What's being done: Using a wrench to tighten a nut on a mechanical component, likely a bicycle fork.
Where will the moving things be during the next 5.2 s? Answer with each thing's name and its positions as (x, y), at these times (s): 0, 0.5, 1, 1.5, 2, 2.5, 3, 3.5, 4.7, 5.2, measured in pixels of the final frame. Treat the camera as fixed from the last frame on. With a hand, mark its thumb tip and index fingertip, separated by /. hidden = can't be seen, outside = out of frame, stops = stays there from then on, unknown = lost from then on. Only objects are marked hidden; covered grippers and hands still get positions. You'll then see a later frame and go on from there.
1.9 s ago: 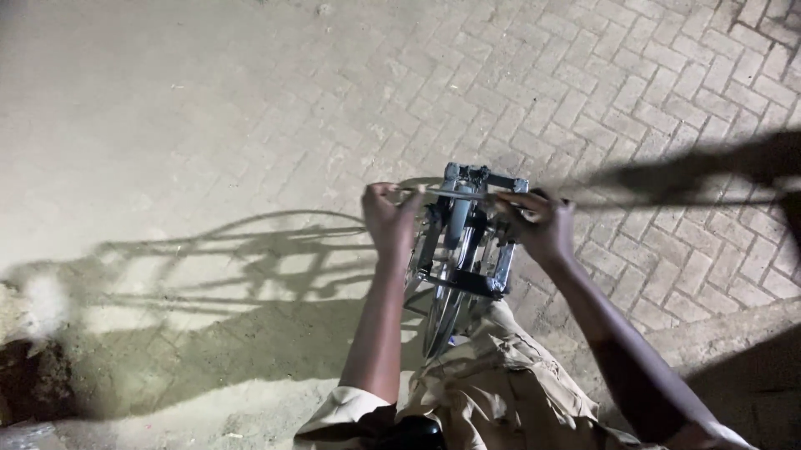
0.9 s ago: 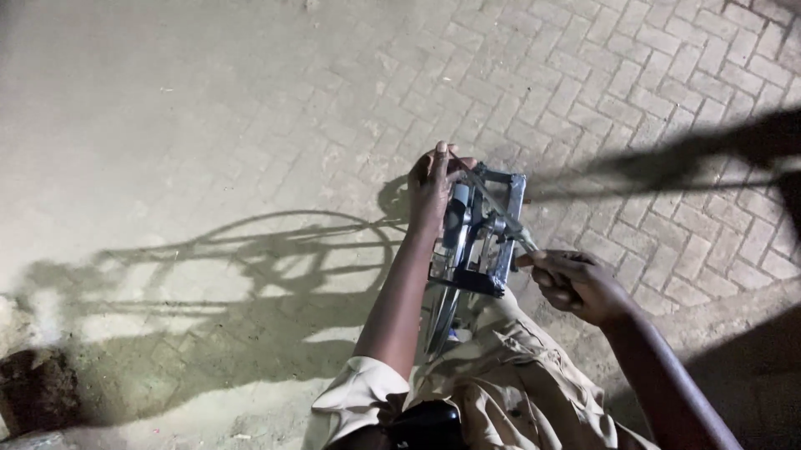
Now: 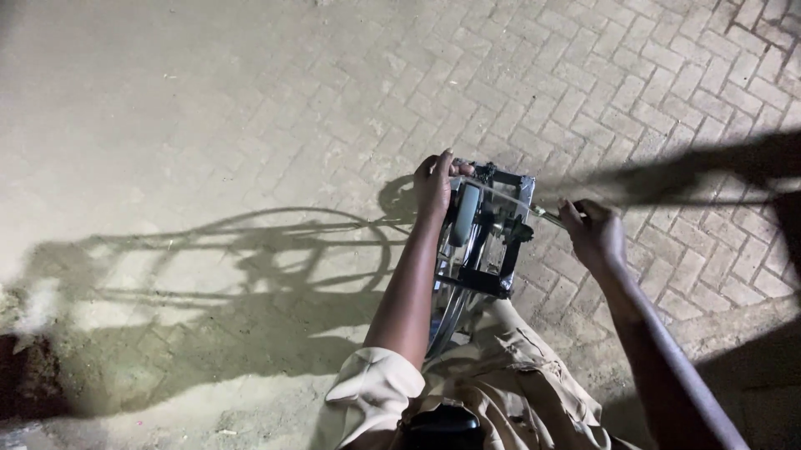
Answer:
knife: (528, 207) (535, 204) (528, 202) (521, 197) (547, 202) (558, 207) (534, 208) (544, 205) (532, 202) (526, 195)
left hand: (448, 152)/(449, 169) (465, 155)/(469, 167) (457, 157)/(455, 173) (448, 156)/(445, 171) (474, 166)/(483, 167) (485, 174)/(496, 171) (468, 151)/(477, 165) (469, 155)/(470, 175) (455, 155)/(456, 173) (425, 137)/(463, 151)
right hand: (561, 203)/(565, 221) (580, 203)/(592, 211) (570, 200)/(580, 209) (563, 191)/(574, 198) (594, 195)/(604, 207) (599, 197)/(605, 207) (581, 221)/(568, 254) (582, 206)/(587, 213) (571, 201)/(580, 209) (578, 202)/(543, 227)

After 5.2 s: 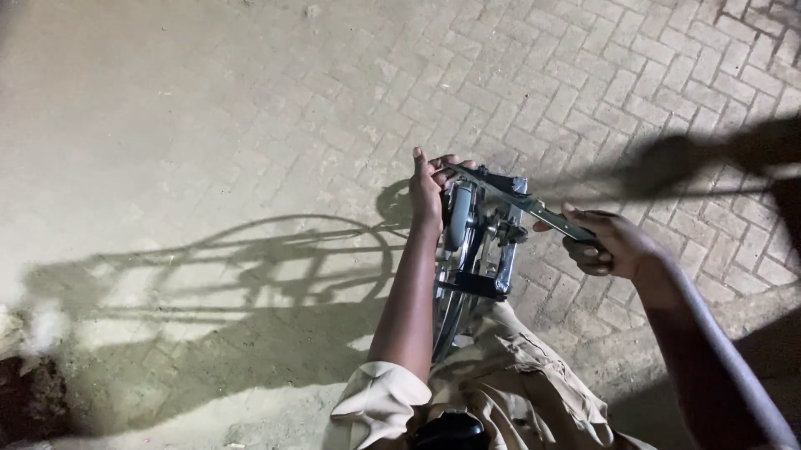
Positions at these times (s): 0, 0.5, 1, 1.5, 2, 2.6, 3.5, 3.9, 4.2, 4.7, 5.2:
knife: (519, 201) (513, 204) (519, 209) (502, 208) (508, 201) (504, 205) (496, 195) (498, 195) (491, 192) (484, 198) (467, 191)
left hand: (415, 149)/(454, 160) (440, 163)/(446, 174) (449, 168)/(458, 180) (421, 167)/(434, 173) (423, 159)/(443, 167) (432, 164)/(437, 177) (414, 158)/(437, 165) (418, 160)/(442, 170) (437, 161)/(448, 167) (425, 165)/(432, 175) (425, 164)/(430, 175)
right hand: (571, 206)/(537, 232) (546, 207)/(545, 217) (564, 209)/(578, 213) (536, 205)/(548, 209) (555, 203)/(529, 226) (548, 205)/(560, 213) (528, 183)/(525, 209) (539, 202)/(513, 227) (526, 201)/(518, 214) (524, 198)/(539, 204) (508, 190)/(519, 194)

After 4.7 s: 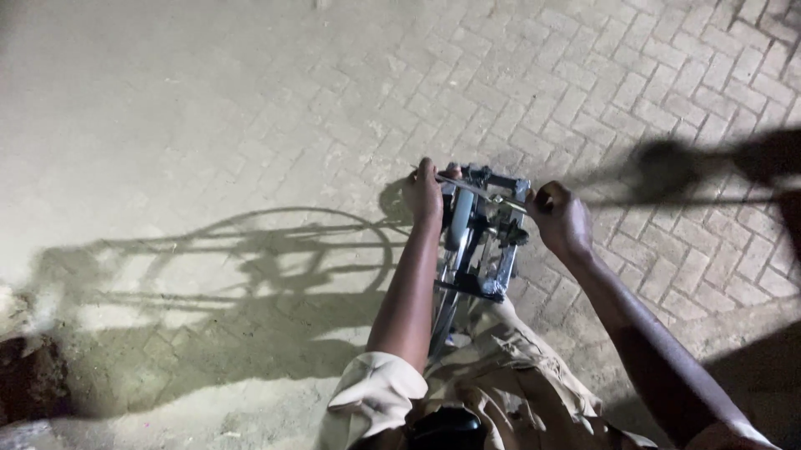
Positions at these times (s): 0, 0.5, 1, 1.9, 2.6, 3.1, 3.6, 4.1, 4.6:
knife: (486, 195) (469, 187) (503, 188) (525, 206) (532, 204) (554, 213) (530, 211) (524, 206) (515, 199)
left hand: (427, 159)/(434, 170) (428, 159)/(433, 169) (416, 152)/(430, 151) (448, 161)/(446, 177) (453, 165)/(453, 178) (481, 180)/(492, 174) (464, 153)/(476, 171) (449, 156)/(451, 173) (439, 158)/(440, 174)
right hand: (526, 196)/(540, 203) (510, 187)/(521, 192) (551, 196)/(527, 224) (571, 209)/(583, 215) (575, 203)/(583, 208) (597, 205)/(600, 210) (585, 222)/(558, 251) (563, 207)/(575, 210) (554, 198)/(567, 206)

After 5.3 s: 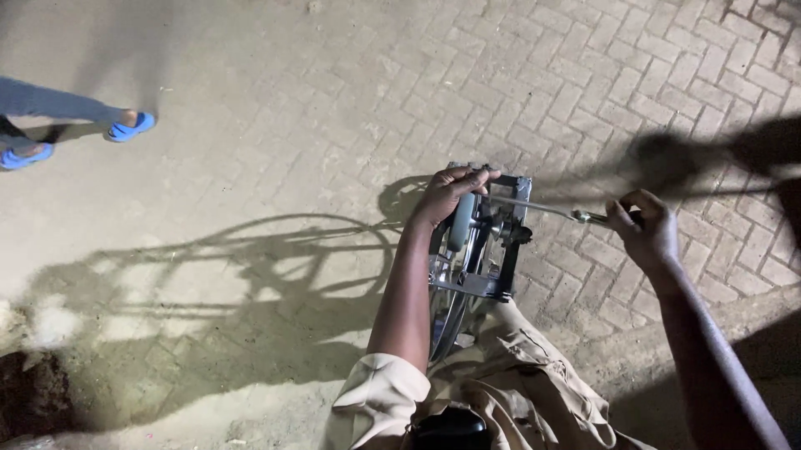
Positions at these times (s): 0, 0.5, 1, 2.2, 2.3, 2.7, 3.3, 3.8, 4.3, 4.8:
knife: (561, 212) (535, 210) (523, 206) (514, 197) (515, 193) (515, 199) (506, 206) (478, 194) (495, 187) (507, 188)
left hand: (484, 177)/(494, 176) (461, 158)/(471, 169) (443, 160)/(448, 175) (411, 153)/(434, 162) (412, 149)/(443, 151) (431, 156)/(447, 160) (432, 160)/(439, 172) (426, 163)/(430, 171) (422, 151)/(443, 168) (488, 223)/(521, 202)
right hand: (608, 205)/(616, 214) (597, 210)/(560, 246) (563, 211)/(569, 217) (563, 186)/(541, 212) (570, 188)/(560, 226) (556, 208)/(537, 221) (546, 205)/(560, 216) (518, 193)/(529, 200) (551, 178)/(517, 218) (530, 200)/(505, 195)

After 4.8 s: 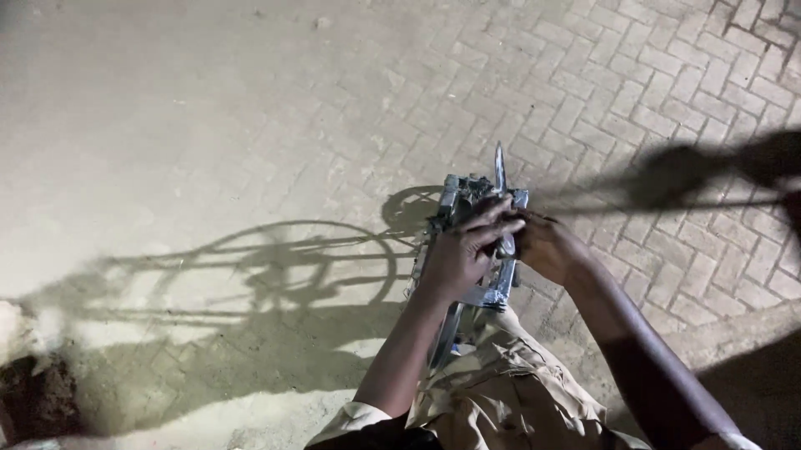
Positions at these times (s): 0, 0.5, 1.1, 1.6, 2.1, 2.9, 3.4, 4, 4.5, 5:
knife: (502, 200) (461, 198) (456, 196) (451, 196) (463, 199) (445, 200) (420, 200) (428, 184) (422, 194) (409, 210)
left hand: (483, 235)/(515, 214) (423, 192)/(423, 177) (383, 188)/(388, 188) (370, 184)/(378, 200) (369, 172)/(388, 196) (345, 188)/(365, 210) (315, 185)/(340, 210) (315, 182)/(352, 182) (324, 187)/(346, 198) (304, 205)/(329, 226)
right hand: (525, 211)/(500, 207) (546, 218)/(540, 208) (540, 207)/(530, 200) (531, 218)/(533, 185) (543, 215)/(538, 191) (525, 216)/(514, 191) (506, 212)/(490, 183) (538, 174)/(506, 182) (508, 192)/(501, 183) (492, 216)/(481, 187)

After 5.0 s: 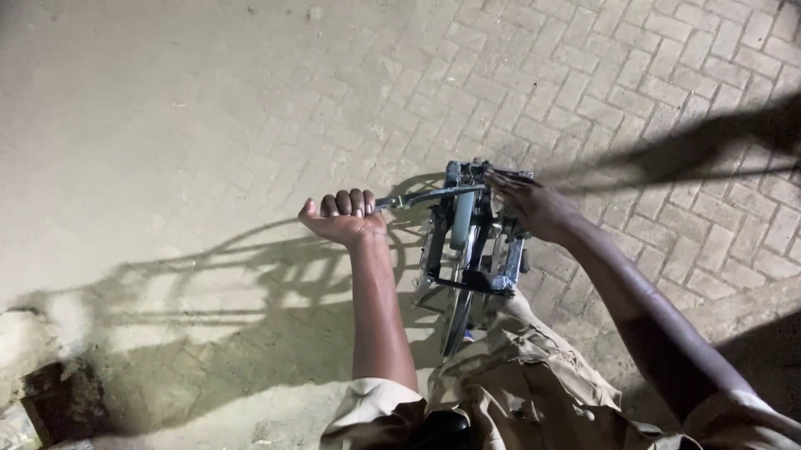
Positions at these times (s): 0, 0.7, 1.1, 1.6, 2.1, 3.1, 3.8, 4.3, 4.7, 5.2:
knife: (413, 199) (405, 185) (414, 182) (417, 188) (398, 199) (545, 181) (555, 213) (507, 197) (494, 194) (479, 190)
left hand: (307, 198)/(333, 218) (300, 190)/(324, 201) (302, 189)/(337, 183) (319, 184)/(341, 203) (283, 200)/(315, 216) (497, 225)/(502, 224) (486, 197)/(451, 186) (447, 190)/(416, 192) (438, 186)/(411, 190) (426, 187)/(396, 190)
right hand: (498, 201)/(486, 171) (513, 163)/(496, 176) (528, 159)/(501, 169) (500, 188)/(494, 166) (487, 201)/(467, 177) (545, 231)/(532, 217) (577, 231)/(580, 213) (532, 206)/(536, 196) (525, 203)/(526, 191) (509, 202)/(508, 189)

